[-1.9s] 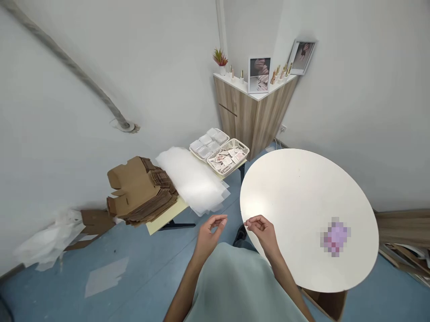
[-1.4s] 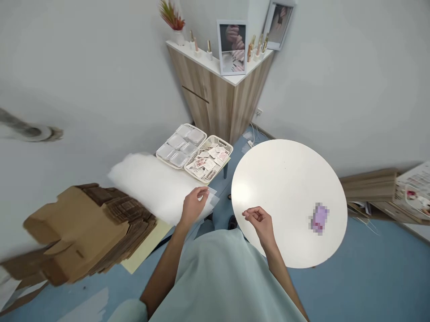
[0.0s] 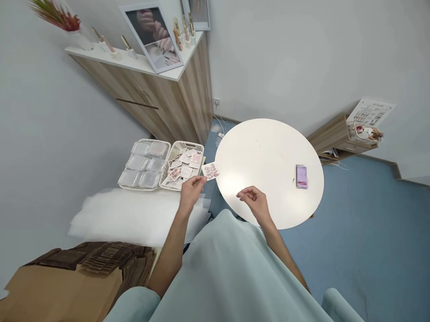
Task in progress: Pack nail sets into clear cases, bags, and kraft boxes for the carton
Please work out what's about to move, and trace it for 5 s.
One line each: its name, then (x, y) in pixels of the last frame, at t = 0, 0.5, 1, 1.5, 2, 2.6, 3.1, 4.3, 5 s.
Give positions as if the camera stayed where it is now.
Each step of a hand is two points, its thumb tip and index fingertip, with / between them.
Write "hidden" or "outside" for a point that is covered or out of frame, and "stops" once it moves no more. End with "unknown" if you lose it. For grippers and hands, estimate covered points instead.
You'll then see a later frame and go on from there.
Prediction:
white card of pink press-on nails: (210, 171) (260, 184) (265, 189) (255, 188) (255, 189) (258, 194) (250, 188) (257, 200) (260, 194)
left hand: (206, 177)/(206, 180) (261, 193)/(256, 198) (258, 186)/(265, 192) (256, 193)/(249, 191) (249, 191)/(243, 189) (253, 197)/(261, 194) (254, 198)/(243, 185) (254, 195)/(250, 197) (253, 191)/(250, 200)
right hand: (239, 192)/(241, 193) (271, 182)/(266, 187) (276, 182)/(271, 185) (260, 185)/(260, 190) (266, 185)/(264, 191) (268, 188)/(264, 193) (264, 191)/(260, 193) (267, 196)/(263, 200) (272, 191)/(266, 194)

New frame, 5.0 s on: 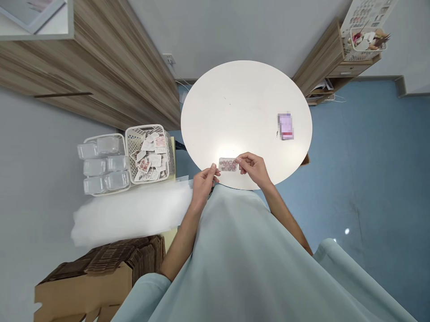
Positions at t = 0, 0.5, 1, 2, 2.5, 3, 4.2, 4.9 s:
white card of pink press-on nails: (228, 165) (230, 164) (233, 160) (223, 162) (214, 166) (206, 168) hidden (208, 166)
left hand: (218, 164)/(220, 173) (224, 158)/(224, 160) (226, 154)/(226, 153) (223, 160)/(218, 151) (205, 167)/(201, 159) (192, 169)/(192, 163) (117, 186)/(104, 182) (124, 185)/(100, 181)
right hand: (237, 158)/(236, 162) (240, 167)/(239, 165) (242, 165)/(242, 164) (225, 166)/(230, 170) (215, 167)/(220, 168) (206, 174)/(199, 157) (157, 182)/(148, 162) (157, 187)/(148, 169)

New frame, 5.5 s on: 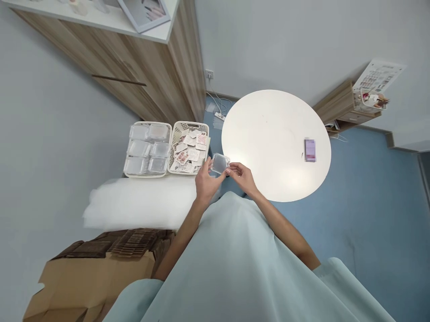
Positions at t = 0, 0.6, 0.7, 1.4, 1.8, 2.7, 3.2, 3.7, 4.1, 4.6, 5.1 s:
white card of pink press-on nails: (241, 169) (241, 169) (241, 169) (241, 169) (241, 169) (241, 169) (241, 169) (241, 169) (240, 169) (262, 167) (270, 173)
clear hinged plastic case: (219, 164) (267, 170) (270, 172) (274, 176) (272, 178) (270, 173) (258, 176) (231, 183) (224, 188) (243, 176) (265, 170)
left hand: (226, 170)/(211, 155) (269, 171)/(261, 163) (273, 172)/(265, 163) (280, 181)/(269, 168) (278, 183)/(266, 169) (266, 176)/(259, 163) (259, 179)/(250, 167) (233, 187)/(223, 177) (225, 193)/(215, 184) (244, 181)/(236, 170) (267, 176)/(259, 164)
right hand: (226, 170)/(227, 165) (278, 169)/(272, 168) (280, 170)/(274, 169) (280, 185)/(278, 177) (278, 187)/(275, 178) (278, 170)/(273, 173) (265, 168)/(263, 172) (245, 171)/(245, 163) (243, 173)/(244, 165) (263, 170)/(267, 165) (274, 176)/(276, 170)

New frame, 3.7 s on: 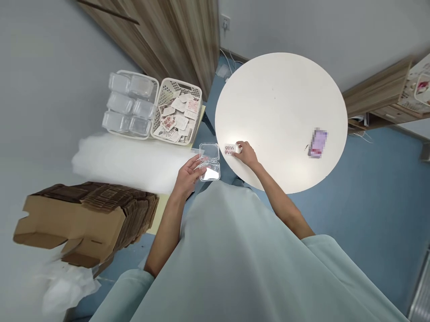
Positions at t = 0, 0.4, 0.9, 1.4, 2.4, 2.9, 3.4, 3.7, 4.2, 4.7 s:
white card of pink press-on nails: (230, 149) (230, 149) (251, 153) (254, 161) (251, 169) (249, 170) (254, 167) (256, 165) (256, 166) (251, 162)
clear hinged plastic case: (210, 163) (201, 166) (224, 158) (252, 157) (254, 160) (252, 160) (254, 165) (256, 165) (256, 166) (251, 162)
left hand: (207, 168)/(202, 154) (198, 172)/(193, 160) (221, 164)/(219, 150) (248, 164)/(246, 148) (249, 165)/(247, 150) (246, 163)/(246, 151) (246, 153)/(248, 150) (251, 161)/(251, 149) (253, 163)/(252, 150) (246, 167)/(240, 155)
right hand: (234, 153)/(236, 144) (232, 154)/(235, 146) (251, 156)/(257, 152) (256, 166)/(262, 159) (270, 149)/(267, 148) (271, 142)/(265, 146) (265, 169)/(267, 168) (262, 176)/(266, 176) (259, 176)/(257, 181) (255, 172)/(255, 178)

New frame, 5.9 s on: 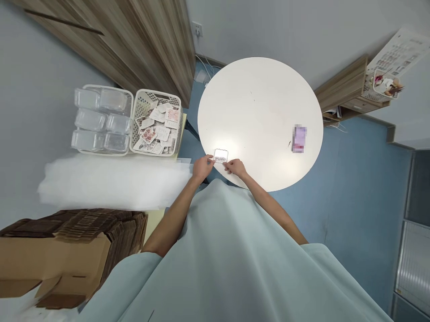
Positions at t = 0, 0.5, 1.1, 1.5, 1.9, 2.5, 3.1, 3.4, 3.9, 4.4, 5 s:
white card of pink press-on nails: (220, 157) (219, 155) (219, 155) (219, 155) (219, 155) (219, 155) (219, 155) (219, 155) (219, 155) (223, 155) (253, 162)
clear hinged plastic case: (220, 157) (219, 155) (219, 155) (219, 155) (219, 155) (219, 155) (219, 155) (219, 155) (219, 155) (223, 155) (253, 161)
translucent white foam wrapping sheet: hidden (161, 174) (161, 174) (160, 174) (163, 176) (175, 164) (239, 148) (246, 148) (240, 147) (242, 145) (247, 144)
left hand: (214, 160)/(214, 156) (169, 177)/(164, 172) (149, 190)/(147, 184) (151, 189)/(149, 183) (145, 192)/(151, 190) (166, 190)/(170, 189) (245, 161)/(238, 155) (252, 155)/(245, 148) (236, 153)/(233, 147) (220, 163)/(223, 151) (250, 168)/(253, 156)
right hand: (224, 163)/(226, 170) (199, 169)/(204, 173) (162, 183)/(167, 185) (159, 184)/(163, 186) (157, 184)/(161, 185) (160, 166)/(171, 166) (277, 152)/(276, 149) (281, 160)/(281, 149) (269, 153)/(269, 156) (270, 150)/(271, 152) (272, 167)/(276, 161)

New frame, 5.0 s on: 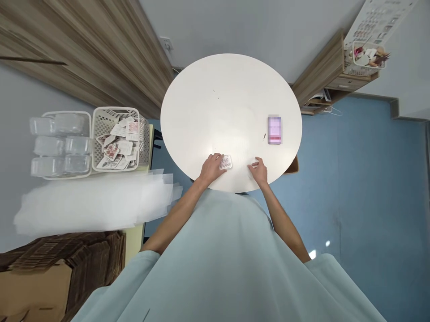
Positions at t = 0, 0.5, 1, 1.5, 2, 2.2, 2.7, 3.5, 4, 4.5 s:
left hand: (224, 170)/(226, 157) (221, 171)/(224, 156) (223, 169)/(223, 156) (217, 163)/(217, 164) (216, 165)/(216, 165) (216, 165)/(216, 165) (229, 172)/(231, 162) (225, 181)/(232, 169) (226, 167)/(222, 158) (218, 164)/(216, 157)
right hand: (250, 165)/(254, 158) (249, 170)/(249, 171) (226, 171)/(227, 174) (219, 175)/(220, 176) (231, 165)/(233, 163) (229, 165)/(231, 164) (231, 166)/(232, 169) (240, 175)/(234, 165) (233, 165)/(231, 163) (231, 160)/(233, 159)

